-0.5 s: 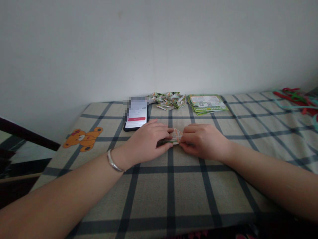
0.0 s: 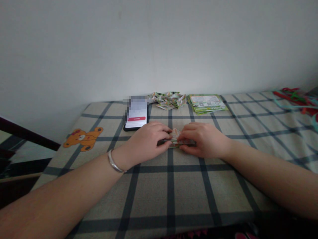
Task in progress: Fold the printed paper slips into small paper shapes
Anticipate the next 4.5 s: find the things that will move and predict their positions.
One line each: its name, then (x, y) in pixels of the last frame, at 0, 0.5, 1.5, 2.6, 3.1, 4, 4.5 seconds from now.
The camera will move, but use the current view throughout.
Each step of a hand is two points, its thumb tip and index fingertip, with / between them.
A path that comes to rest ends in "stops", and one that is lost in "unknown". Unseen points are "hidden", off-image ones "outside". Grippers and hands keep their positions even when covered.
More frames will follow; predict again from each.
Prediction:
left hand: (171, 142)/(172, 141) (171, 140)/(173, 135) (169, 138)/(173, 136) (169, 142)/(174, 139) (170, 141)/(175, 138) (167, 143)/(167, 145) (163, 143)/(168, 147)
right hand: (182, 147)/(180, 143) (180, 139)/(178, 139) (179, 136)/(178, 138) (181, 132)/(182, 135) (183, 137)/(180, 140) (196, 136)/(197, 140) (201, 134)/(197, 138)

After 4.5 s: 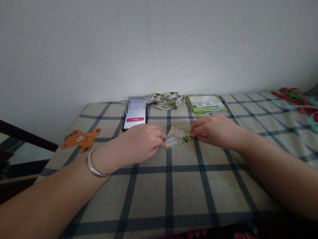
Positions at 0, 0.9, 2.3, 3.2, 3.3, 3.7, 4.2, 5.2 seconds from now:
folded green and white printed paper slip: (176, 137) (171, 139) (169, 143) (173, 133) (171, 132) (171, 132) (171, 137) (172, 139)
left hand: (159, 144)/(165, 148) (165, 142)/(172, 131) (167, 144)/(168, 134) (166, 139)/(171, 138) (164, 140)/(170, 138) (164, 140)/(166, 138) (161, 138)/(166, 138) (172, 156)/(169, 144)
right hand: (198, 134)/(194, 139) (182, 137)/(179, 133) (179, 139)/(178, 136) (182, 138)/(180, 136) (181, 141)/(179, 138) (178, 150)/(175, 141) (184, 143)/(173, 133) (182, 143)/(184, 144)

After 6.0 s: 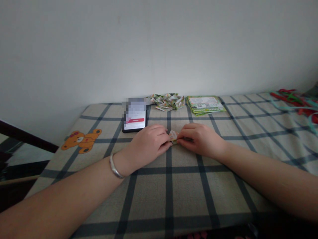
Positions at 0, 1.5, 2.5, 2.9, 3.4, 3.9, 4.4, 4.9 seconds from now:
left hand: (171, 143)/(169, 143) (170, 141)/(171, 140) (167, 145)/(174, 146) (165, 145)/(172, 148) (164, 145)/(169, 150) (159, 147)/(167, 153) (168, 145)/(166, 147) (170, 143)/(173, 130)
right hand: (179, 141)/(179, 142) (175, 139)/(176, 140) (183, 142)/(177, 145) (184, 146)/(176, 147) (190, 142)/(186, 146) (199, 139)/(192, 144) (190, 138)/(185, 135) (183, 141)/(180, 136)

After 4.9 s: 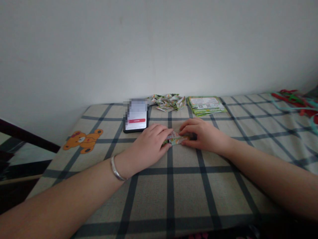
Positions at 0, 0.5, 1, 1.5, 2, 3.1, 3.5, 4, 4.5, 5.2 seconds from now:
folded green and white printed paper slip: (175, 139) (173, 139) (173, 140) (172, 137) (170, 134) (173, 132) (173, 132) (173, 134) (171, 128) (171, 129)
left hand: (171, 144)/(173, 131) (171, 146)/(173, 131) (170, 143)/(180, 128) (168, 141)/(173, 137) (166, 137)/(169, 134) (170, 138)/(170, 138) (169, 137)/(169, 137) (169, 137)/(168, 135) (164, 134)/(169, 124) (163, 135)/(166, 117)
right hand: (183, 142)/(180, 137) (182, 142)/(179, 137) (181, 140)/(183, 139) (178, 138)/(180, 136) (181, 133)/(179, 130) (180, 134)/(182, 133) (180, 133)/(182, 132) (178, 135)/(178, 131) (183, 128)/(182, 129) (183, 128)/(184, 128)

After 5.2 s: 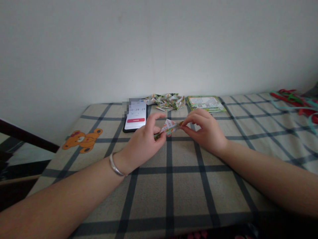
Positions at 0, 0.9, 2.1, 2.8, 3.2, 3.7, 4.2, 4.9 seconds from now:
folded green and white printed paper slip: (170, 127) (169, 134) (172, 130) (171, 133) stops
left hand: (162, 134)/(165, 116) (164, 136)/(171, 131) (169, 135)/(169, 131) (170, 135)/(168, 132) (170, 136)/(170, 136) (169, 138)/(171, 137) (169, 137)/(170, 137) (170, 137)/(166, 139)
right hand: (182, 127)/(183, 127) (178, 136)/(171, 134) (180, 131)/(177, 130) (181, 131)/(179, 129) (180, 132)/(179, 131) (180, 132)/(179, 133) (178, 133)/(178, 132) (177, 135)/(179, 134)

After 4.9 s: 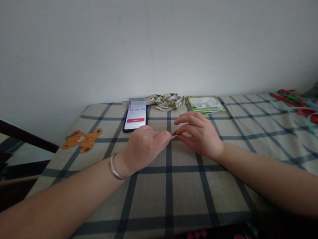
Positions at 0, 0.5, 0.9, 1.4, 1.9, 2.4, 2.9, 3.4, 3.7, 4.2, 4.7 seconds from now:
left hand: (169, 137)/(166, 140) (169, 136)/(165, 138) (170, 137)/(167, 136) (164, 133)/(168, 127) (167, 137)/(169, 133) (168, 137)/(167, 139) (168, 139)/(168, 141) (168, 139)/(168, 142) (168, 141)/(168, 145) (167, 137)/(167, 141) (167, 135)/(167, 139)
right hand: (177, 136)/(178, 135) (178, 134)/(180, 134) (179, 135)/(176, 134) (182, 132)/(177, 131) (182, 133)/(178, 133) (178, 137)/(173, 137) (177, 137)/(176, 140) (176, 141)/(178, 141) (176, 143)/(177, 143) (177, 139)/(177, 140) (176, 136)/(176, 138)

